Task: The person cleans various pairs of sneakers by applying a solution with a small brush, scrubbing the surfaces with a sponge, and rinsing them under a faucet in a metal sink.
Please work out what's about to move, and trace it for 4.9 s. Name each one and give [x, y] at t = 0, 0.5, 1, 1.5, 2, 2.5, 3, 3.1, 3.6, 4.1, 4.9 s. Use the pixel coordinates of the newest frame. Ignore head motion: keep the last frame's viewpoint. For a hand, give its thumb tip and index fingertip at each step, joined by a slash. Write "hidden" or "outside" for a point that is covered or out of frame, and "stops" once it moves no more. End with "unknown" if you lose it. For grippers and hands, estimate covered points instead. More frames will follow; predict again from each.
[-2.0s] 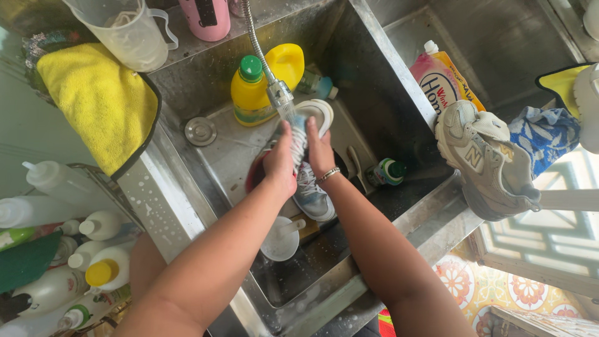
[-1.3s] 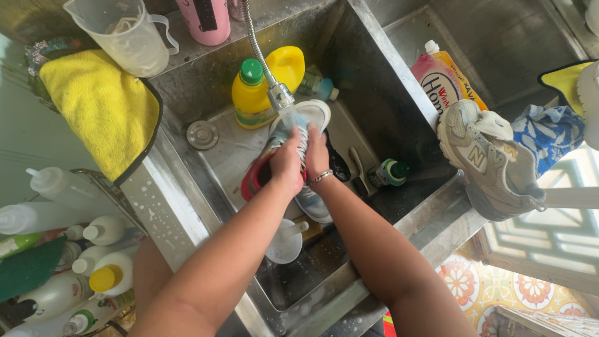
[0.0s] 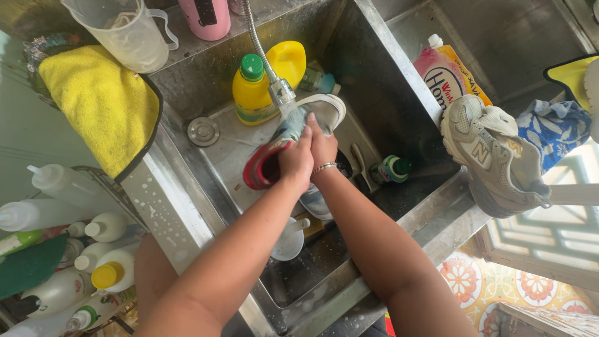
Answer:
blue-grey sneaker with red heel: [292, 131] [295, 123] [298, 116] [304, 116] [321, 111] [343, 102] [353, 105] [350, 117] [349, 152] [302, 171] [311, 169]
left hand: [304, 127]/[309, 134] [302, 118]/[302, 127] [302, 115]/[303, 125] [297, 115]/[304, 125] [312, 124]/[310, 135] [288, 116]/[289, 125] [293, 127]/[297, 122] [294, 123]/[301, 116] [292, 136]/[289, 116] [293, 121]/[295, 123] [290, 125]/[289, 106]
right hand: [312, 118]/[310, 121] [313, 113]/[315, 116] [316, 108]/[319, 108] [299, 120]/[302, 114] [326, 110]/[324, 114] [352, 99]/[343, 104] [363, 103]/[365, 98] [356, 114]/[359, 105] [349, 139]/[367, 128] [300, 145]/[299, 159] [304, 148]/[295, 148]

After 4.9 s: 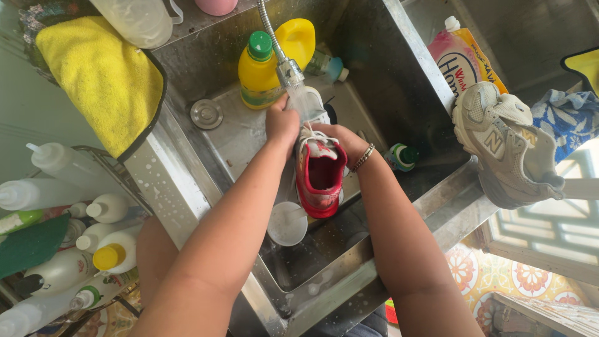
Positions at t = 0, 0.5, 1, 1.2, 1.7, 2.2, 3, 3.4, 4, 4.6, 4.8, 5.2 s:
blue-grey sneaker with red heel: [317, 154] [317, 157] [306, 127] [309, 121] [317, 104] [347, 79] [381, 112] [405, 144] [345, 198] [478, 326] [506, 303] [420, 251]
left hand: [296, 109]/[296, 89] [303, 104]/[290, 99] [297, 98]/[300, 96] [301, 106]/[298, 96] [294, 103]/[297, 97] [299, 114]/[315, 116] [321, 121]/[323, 116] [268, 118]/[320, 123] [314, 153]/[311, 141] [407, 259]/[421, 218] [356, 166]/[353, 155] [327, 153]/[322, 130]
right hand: [310, 133]/[301, 133] [309, 136]/[304, 139] [311, 113]/[316, 115] [312, 104]/[314, 107] [313, 111]/[324, 104] [338, 85]/[370, 70] [358, 115]/[387, 108] [388, 139]/[406, 135] [349, 260]/[373, 202] outside/[517, 325] outside/[518, 318] [422, 252]/[421, 247]

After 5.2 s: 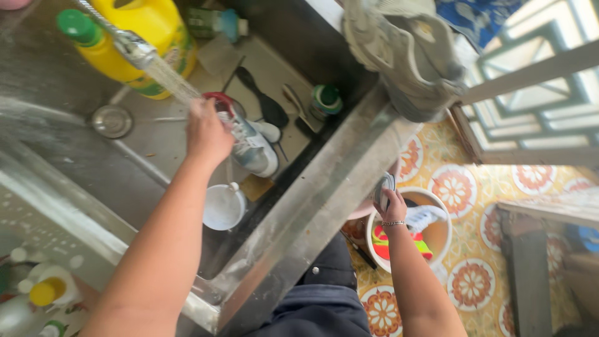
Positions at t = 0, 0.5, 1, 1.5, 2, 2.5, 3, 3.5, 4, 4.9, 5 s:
blue-grey sneaker with red heel: [243, 140] [242, 149] [241, 129] [154, 99] [164, 107] [133, 122] [141, 123] [148, 121] [141, 102] [105, 120] [112, 122]
left hand: [230, 126]/[216, 103] [248, 136]/[231, 131] [227, 101]/[230, 114] [178, 87]/[208, 87] [162, 122]/[185, 114] [170, 103]/[196, 102] [168, 105]/[185, 101] [158, 100]/[170, 96] [160, 97]/[173, 108] [138, 104]/[160, 115] [141, 104]/[158, 110]
right hand: [387, 191]/[387, 185] [391, 170]/[397, 163] [247, 152]/[267, 109] [177, 137]/[185, 63] [178, 109]/[197, 101] [186, 163]/[182, 100] [185, 159]/[176, 84] [184, 140]/[191, 72] [207, 73]/[195, 74] [170, 90]/[178, 91] [177, 95]/[183, 93]

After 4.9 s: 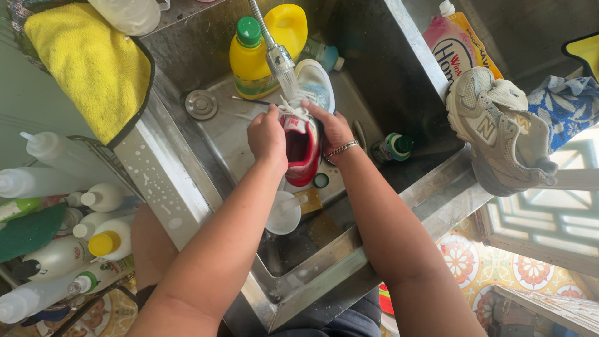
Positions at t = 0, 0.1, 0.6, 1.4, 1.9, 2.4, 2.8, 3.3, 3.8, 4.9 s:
blue-grey sneaker with red heel: [305, 122] [305, 123] [316, 104] [343, 106] [346, 194] [487, 290] [424, 301] [389, 250] [381, 237] [381, 237]
left hand: [271, 105]/[281, 119] [270, 106]/[278, 114] [268, 108]/[280, 108] [305, 116]/[311, 112] [333, 132]/[362, 126] [421, 221]/[408, 195] [390, 300]/[399, 234] [378, 297]/[391, 234] [381, 277]/[392, 214] outside
right hand: [307, 104]/[303, 105] [307, 110]/[304, 108] [319, 105]/[323, 94] [341, 119]/[363, 91] [335, 239]/[376, 196] outside/[475, 293] [419, 316]/[420, 299] [359, 261]/[378, 257] [337, 304]/[342, 299] [359, 252]/[360, 249]

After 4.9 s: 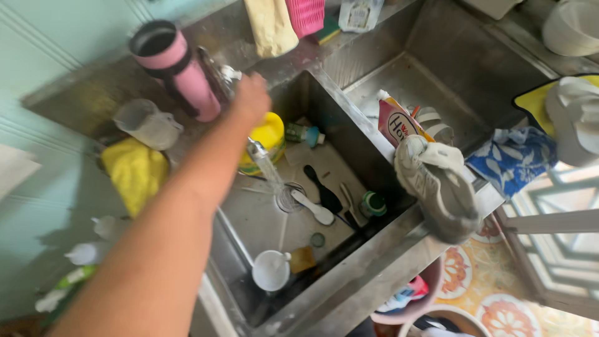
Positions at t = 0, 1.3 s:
left hand: [263, 110]/[258, 102] outside
right hand: [378, 314]/[383, 310] outside

